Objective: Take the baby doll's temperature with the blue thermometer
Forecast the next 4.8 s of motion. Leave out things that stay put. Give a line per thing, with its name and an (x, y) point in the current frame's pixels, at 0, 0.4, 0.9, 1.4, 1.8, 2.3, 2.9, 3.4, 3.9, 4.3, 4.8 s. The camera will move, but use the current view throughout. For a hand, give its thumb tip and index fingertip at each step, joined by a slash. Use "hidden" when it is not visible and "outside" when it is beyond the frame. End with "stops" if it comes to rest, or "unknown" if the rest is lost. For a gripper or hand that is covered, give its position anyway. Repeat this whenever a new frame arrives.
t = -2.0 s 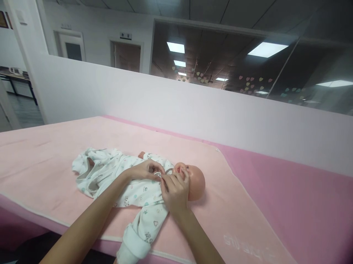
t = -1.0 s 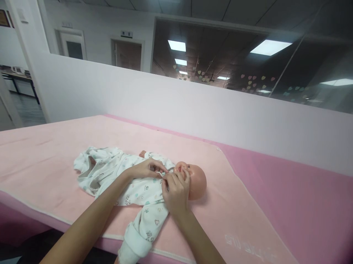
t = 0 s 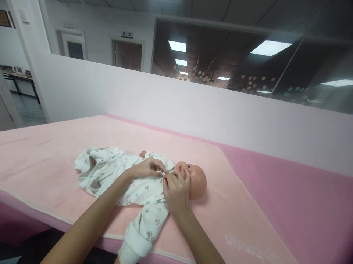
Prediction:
white patterned baby onesie: (140, 187) (140, 187) (140, 187) (140, 187) (140, 187) (140, 186) (140, 186) (140, 186) (136, 180) stops
left hand: (163, 176)/(167, 174) (162, 176)/(167, 174) (160, 176)/(166, 173) (161, 176)/(165, 171) (163, 175)/(166, 171) (163, 174)/(166, 170) (163, 170)/(167, 171) (158, 166)/(161, 167) (145, 184)/(149, 178) (147, 184)/(151, 180) (147, 184)/(151, 179)
right hand: (167, 175)/(165, 181) (166, 175)/(164, 180) (167, 175)/(164, 179) (167, 175)/(164, 177) (168, 175)/(164, 177) (166, 176)/(163, 176) (167, 175)/(164, 172) (165, 175)/(161, 174) (149, 182)/(146, 180) (152, 184)/(152, 184) (152, 183)/(154, 182)

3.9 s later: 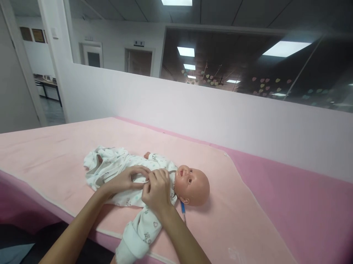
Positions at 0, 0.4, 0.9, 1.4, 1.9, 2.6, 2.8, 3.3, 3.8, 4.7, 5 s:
right hand: (150, 183)/(147, 181) (153, 185)/(153, 185) (153, 184)/(154, 183) (154, 180)/(154, 182) (153, 179)/(151, 181) (153, 182)/(148, 181) (152, 182)/(148, 180) (153, 181)/(148, 178) (152, 179)/(148, 176) stops

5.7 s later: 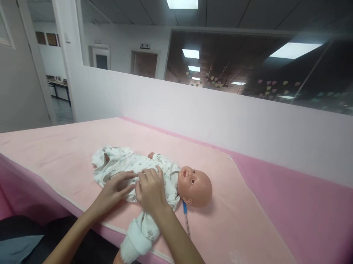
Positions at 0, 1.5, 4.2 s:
right hand: (141, 180)/(140, 177) (142, 178)/(142, 181) (185, 231)/(189, 224)

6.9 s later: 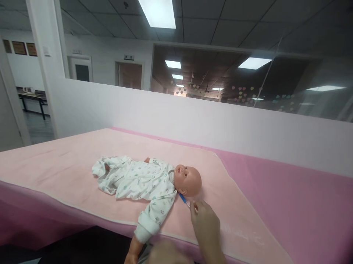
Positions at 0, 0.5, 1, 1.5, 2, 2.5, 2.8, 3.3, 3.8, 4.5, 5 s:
left hand: (174, 232)/(179, 235) (162, 170)/(164, 173) (164, 175)/(166, 177) (162, 173)/(164, 175) (161, 171)/(163, 172) (161, 171)/(163, 172) (161, 172)/(164, 174) (154, 174)/(157, 174) (155, 178)/(157, 178) (147, 177)/(152, 175) (152, 179)/(154, 174)
right hand: (193, 199)/(192, 208) (165, 174)/(161, 173) (166, 177)/(165, 175) (165, 176)/(163, 176) (164, 176)/(162, 173) (165, 176)/(162, 173) (165, 176)/(166, 172) (168, 176)/(166, 173) (167, 176)/(165, 175) stops

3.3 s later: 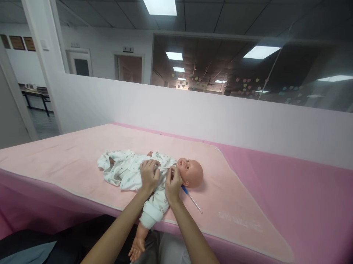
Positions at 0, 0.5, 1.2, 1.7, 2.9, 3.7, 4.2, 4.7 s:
left hand: (157, 167)/(160, 167) (158, 171)/(160, 172) (151, 171)/(155, 169) (155, 172)/(157, 167) (153, 171)/(158, 168) (154, 172)/(157, 169) (153, 170)/(153, 169) (154, 172)/(157, 170)

